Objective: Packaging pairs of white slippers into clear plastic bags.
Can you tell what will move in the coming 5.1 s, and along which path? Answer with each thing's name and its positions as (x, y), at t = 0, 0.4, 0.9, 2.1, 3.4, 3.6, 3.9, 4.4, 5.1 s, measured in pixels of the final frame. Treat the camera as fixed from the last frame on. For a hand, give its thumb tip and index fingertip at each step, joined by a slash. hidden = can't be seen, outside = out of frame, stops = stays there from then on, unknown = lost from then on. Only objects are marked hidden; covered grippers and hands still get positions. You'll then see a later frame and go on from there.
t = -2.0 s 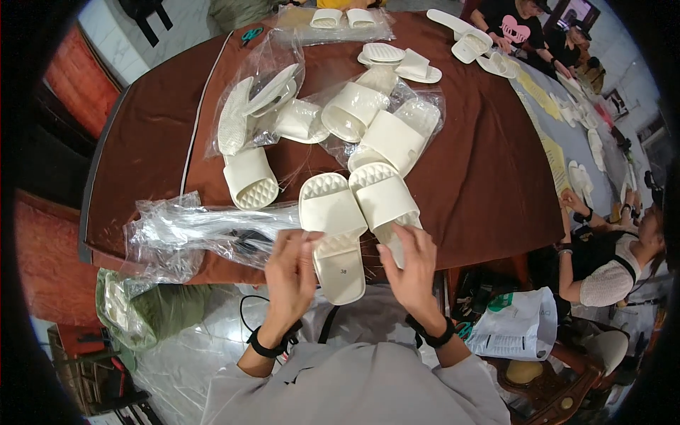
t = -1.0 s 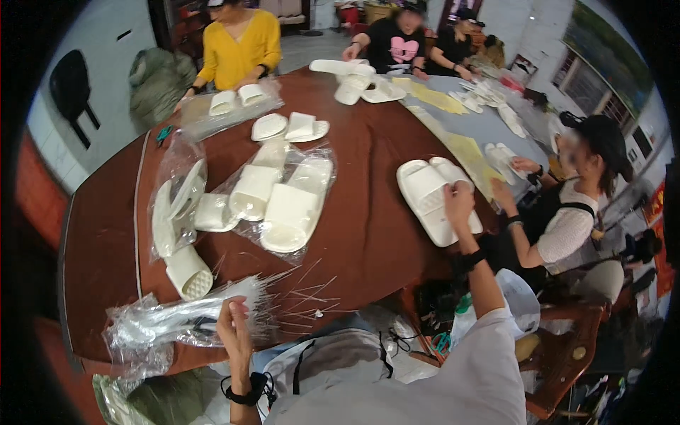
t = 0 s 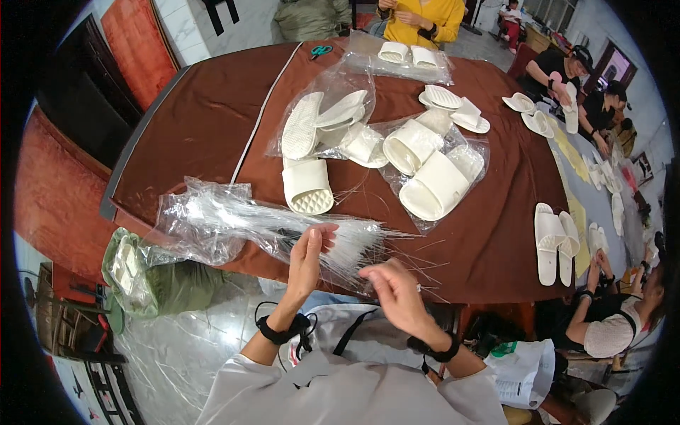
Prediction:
pair of large white slippers: (427, 168) (427, 168) (427, 168) (437, 176) (400, 226) (402, 225) (400, 225) (403, 224) (445, 265)
clear plastic bag: (433, 170) (433, 170) (433, 170) (447, 178) (417, 235) (419, 234) (416, 232) (420, 230) (389, 188)
bag of white plastic ties: (271, 228) (271, 228) (273, 225) (288, 216) stops
left hand: (316, 228)/(334, 227) (350, 235)/(351, 215) (345, 222)/(346, 216) (405, 203)/(403, 200) (333, 208)/(334, 191) (334, 205)/(335, 189) (340, 197)/(337, 186) (348, 192)/(346, 187) (320, 162)/(319, 146)
right hand: (373, 273)/(365, 270) (398, 205)/(397, 202) (379, 234)/(372, 228) (453, 191)/(463, 196) (446, 280)/(440, 271) (445, 288)/(436, 282) (433, 266)/(438, 248) (408, 236)/(418, 228) (456, 274)/(464, 274)

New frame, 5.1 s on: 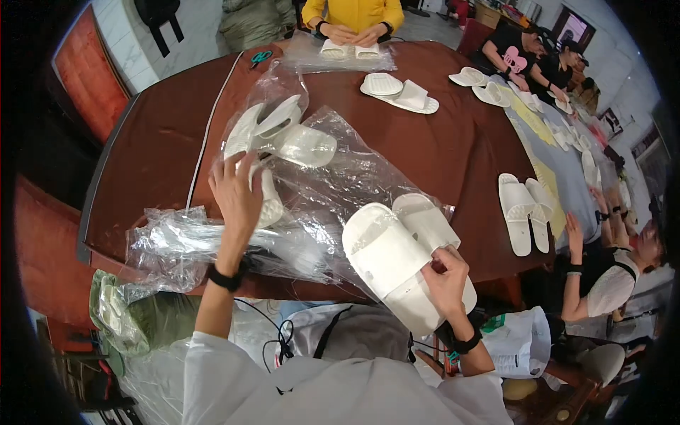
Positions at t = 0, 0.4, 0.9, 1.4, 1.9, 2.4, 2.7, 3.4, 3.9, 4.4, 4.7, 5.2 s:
pair of large white slippers: (406, 255) (412, 260) (414, 271) (409, 263) (412, 264) (411, 268) stops
clear plastic bag: (335, 186) (347, 190) (347, 174) (353, 169) stops
thin plastic tie: hidden hidden hidden hidden hidden hidden (399, 234) (398, 231) (400, 235) (398, 226) (405, 220) (404, 218)
left hand: (261, 173)/(257, 157) (352, 249)/(339, 207) (329, 203)/(332, 174) (389, 294)/(379, 239) (388, 306)/(385, 252) (392, 251)/(384, 237) (390, 237)/(383, 231) (383, 239)/(387, 236) (396, 239)/(391, 233) (395, 230)/(392, 227) (396, 225)/(392, 223) (397, 223)/(395, 220)
right hand: (421, 262)/(429, 260) (421, 269)/(430, 269) (423, 283)/(431, 282) (415, 276)/(422, 263) (434, 260)/(437, 248) (411, 244)/(413, 220) (410, 239)/(411, 222) (408, 233)/(411, 228) (423, 248)/(429, 219) (422, 245)/(425, 220) (423, 225)/(421, 218) (413, 219)/(415, 217)

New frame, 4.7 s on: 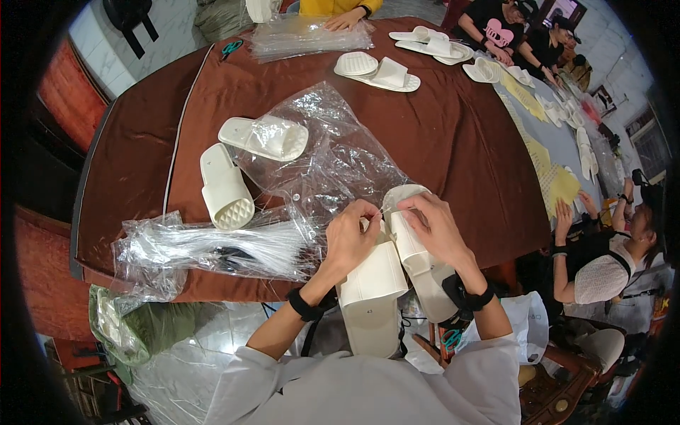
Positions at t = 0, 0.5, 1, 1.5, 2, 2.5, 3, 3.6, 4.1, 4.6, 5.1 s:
pair of large white slippers: (395, 263) (395, 263) (395, 263) (395, 263) (395, 263) (395, 263) (393, 260) (405, 260) (507, 214) (507, 186) (511, 189)
clear plastic bag: (326, 158) (326, 158) (326, 158) (326, 158) (326, 158) (326, 158) (326, 158) (325, 168) (343, 187) (355, 205) (348, 212)
left hand: (377, 216)/(373, 214) (378, 214)/(375, 210) (377, 214)/(374, 214) (376, 217)/(374, 216) (377, 214)/(373, 213) (375, 217)/(373, 213) (371, 215)/(369, 210) (320, 222)/(312, 199) (317, 233)/(317, 202) (322, 253)/(326, 225) (285, 221)/(268, 201)
right hand: (406, 215)/(404, 208) (395, 209)/(397, 207) (391, 214)/(394, 210) (390, 219)/(391, 212) (392, 212)/(392, 208) (389, 214)/(391, 210) (422, 281)/(433, 265) (403, 270)/(416, 257) (522, 209)/(528, 196) (520, 181)/(520, 173) (445, 232)/(446, 227)

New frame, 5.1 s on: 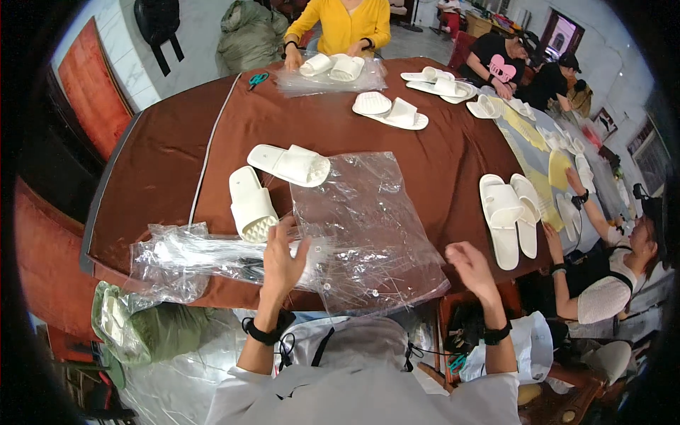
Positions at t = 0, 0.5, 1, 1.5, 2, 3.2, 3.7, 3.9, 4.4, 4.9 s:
clear plastic bag: (363, 234) (360, 235) (368, 242) (379, 243) (391, 253) (426, 211) (434, 206) stops
white slipper: (252, 205) (252, 205) (252, 205) (252, 205) (252, 205) (252, 205) (252, 205) (252, 205) (250, 200) (271, 196)
left hand: (307, 238)/(293, 220) (306, 210)/(294, 209) (297, 217)/(300, 213) (365, 170)/(363, 148) (382, 172)/(375, 178) (401, 236)/(401, 201) (353, 236)/(353, 206) (275, 202)/(270, 182) (265, 196)/(255, 171) (290, 176)/(289, 167)
right hand: (449, 254)/(450, 251) (429, 257)/(428, 254) (444, 263)/(437, 264) (458, 269)/(454, 268) (453, 278)/(452, 275) (435, 238)/(450, 210) (451, 237)/(456, 216) (408, 257)/(407, 241) (373, 269)/(373, 255) (371, 270)/(371, 255)

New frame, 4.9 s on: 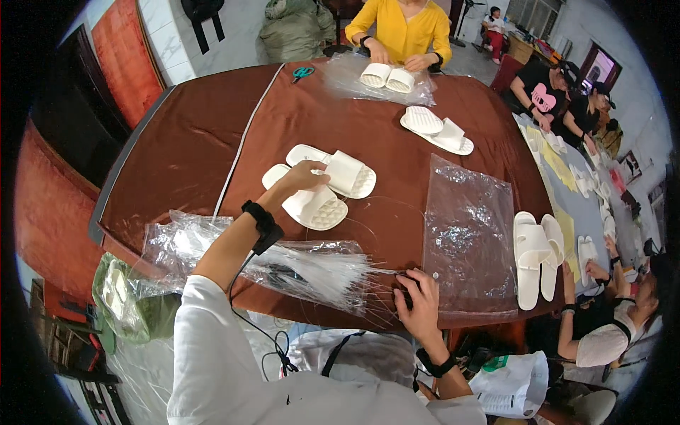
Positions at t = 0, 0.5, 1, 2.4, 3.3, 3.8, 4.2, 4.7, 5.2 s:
white slipper: (305, 199) (310, 192) (329, 287) (335, 273) stops
white slipper: (335, 171) (337, 159) (373, 265) (382, 258) stops
thin plastic tie: (389, 272) (389, 271) (427, 290) (377, 316) (397, 325) (396, 325) (392, 324) stops
left hand: (328, 182)/(328, 171) (329, 165)/(324, 163) (361, 272)/(356, 264) (360, 327)/(366, 319) (388, 327)/(393, 321) (387, 329)/(392, 325) (385, 328)/(387, 325) (381, 331)/(387, 331) (384, 330)/(382, 327)
right hand: (398, 291)/(402, 277) (398, 289)/(401, 277) (430, 293)/(432, 288) (376, 324)/(382, 320) (398, 330)/(404, 324) (399, 330)/(404, 323) (397, 328)/(401, 321) (396, 330)/(398, 326) (395, 327)/(398, 320)

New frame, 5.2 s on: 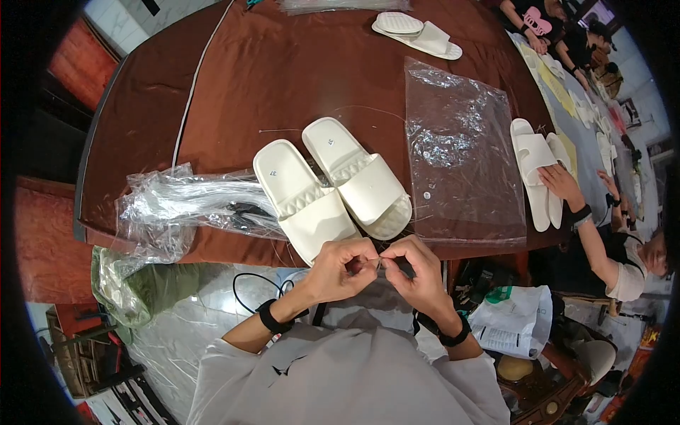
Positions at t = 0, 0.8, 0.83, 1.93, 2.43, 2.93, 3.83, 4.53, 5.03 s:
thin plastic tie: (379, 257) (381, 257) (382, 257) (380, 256) (380, 253) (386, 244) (408, 203) (403, 204) (391, 245)
left hand: (372, 266)/(369, 263) (375, 261)/(371, 264) (375, 262)/(371, 263) (376, 262)/(369, 263) (377, 256)/(373, 255) (258, 296)/(253, 296) (323, 230)/(310, 199) (328, 234)/(316, 204) (381, 251)/(385, 239)
right hand: (385, 263)/(388, 254) (387, 259)/(388, 252) (387, 257)/(388, 252) (384, 261)/(388, 252) (380, 259)/(382, 250) (396, 250)/(399, 242) (413, 216)/(418, 200) (410, 208)/(416, 206) (396, 252)/(400, 245)

